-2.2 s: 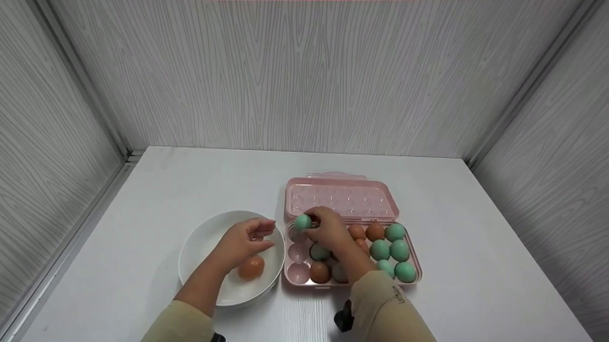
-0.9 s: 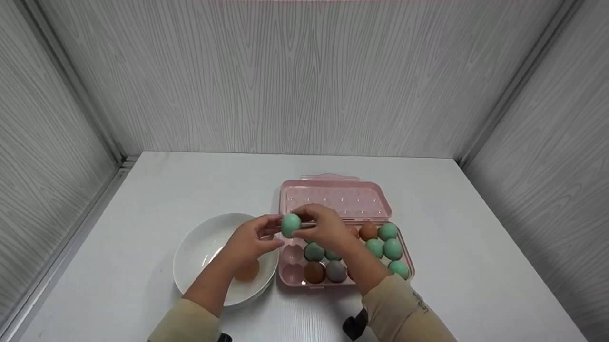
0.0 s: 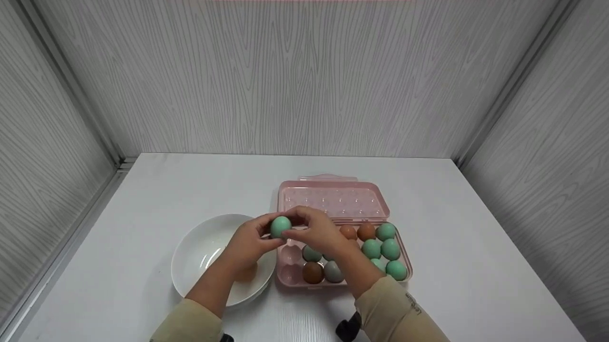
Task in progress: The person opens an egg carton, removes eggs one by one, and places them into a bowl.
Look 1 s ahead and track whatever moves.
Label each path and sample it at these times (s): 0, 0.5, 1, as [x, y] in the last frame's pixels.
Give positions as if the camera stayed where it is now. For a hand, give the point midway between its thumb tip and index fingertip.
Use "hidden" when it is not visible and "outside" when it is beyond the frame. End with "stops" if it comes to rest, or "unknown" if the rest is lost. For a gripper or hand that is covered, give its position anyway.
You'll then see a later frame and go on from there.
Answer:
green egg: [281, 227] [272, 229] [266, 233]
left hand: [283, 221] [275, 223] [268, 228]
right hand: [276, 221] [280, 213] [289, 213]

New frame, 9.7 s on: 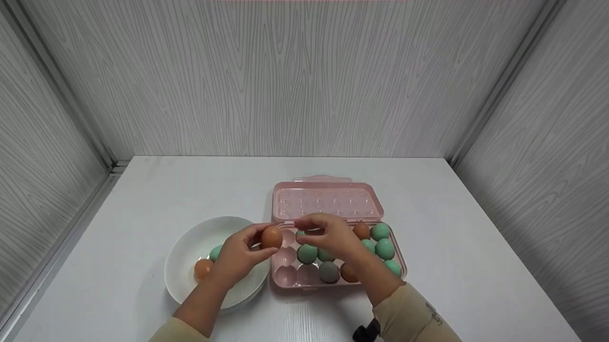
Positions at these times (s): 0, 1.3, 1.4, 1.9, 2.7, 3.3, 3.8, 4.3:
brown egg: [271, 237] [257, 264] [256, 266] [255, 272] [253, 274] [242, 280] stops
left hand: [273, 232] [258, 256] [257, 258] [254, 264] [252, 263] [252, 257] [254, 253] [264, 241]
right hand: [291, 227] [296, 231] [296, 231] [296, 232] [294, 234] [298, 232] [301, 231] [311, 229]

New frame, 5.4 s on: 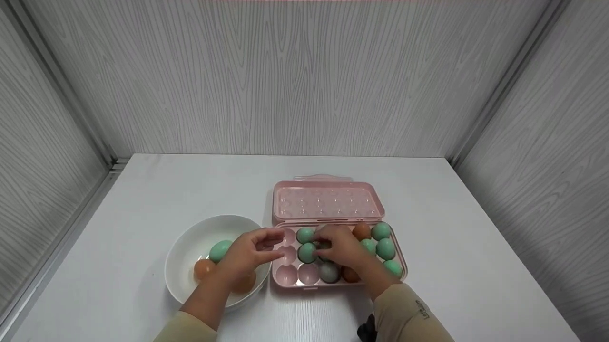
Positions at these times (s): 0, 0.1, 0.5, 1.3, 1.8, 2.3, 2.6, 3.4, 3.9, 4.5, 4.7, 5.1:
green egg: [307, 253] [307, 253] [306, 253] [307, 251] [307, 240] [296, 235] [289, 235] [280, 232] [264, 233] [261, 246] [259, 248] [258, 253]
left hand: [282, 238] [281, 238] [280, 237] [279, 237] [280, 237] [284, 235] [285, 232] [282, 225] [266, 228] [262, 239] [260, 241] [260, 244]
right hand: [306, 242] [305, 243] [299, 245] [298, 244] [302, 234] [289, 230] [283, 230] [274, 227] [283, 220] [288, 220] stops

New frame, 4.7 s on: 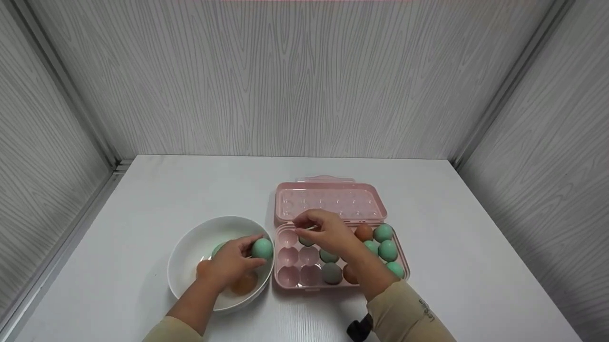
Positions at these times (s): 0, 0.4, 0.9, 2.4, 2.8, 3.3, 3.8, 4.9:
green egg: [262, 250] [261, 254] [259, 258] [249, 275] stops
left hand: [263, 242] [262, 246] [260, 251] [259, 236] [272, 229] stops
right hand: [289, 223] [290, 225] [290, 227] [298, 225] [306, 218] [311, 224] [303, 229] [303, 226]

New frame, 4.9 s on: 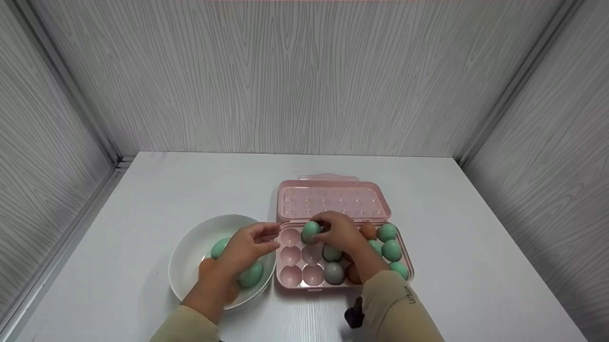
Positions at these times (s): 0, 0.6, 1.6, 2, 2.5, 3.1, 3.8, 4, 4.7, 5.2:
green egg: [311, 231] [302, 225] [280, 228] [277, 228] [269, 232] [263, 242] [262, 247] [262, 248] [261, 254] [253, 270]
left hand: [277, 230] [280, 227] [283, 220] [280, 222] [270, 226] [264, 236] [263, 240] [263, 241] [261, 244] [256, 243]
right hand: [306, 225] [297, 218] [276, 223] [275, 221] [286, 215] [292, 216] [292, 219] stops

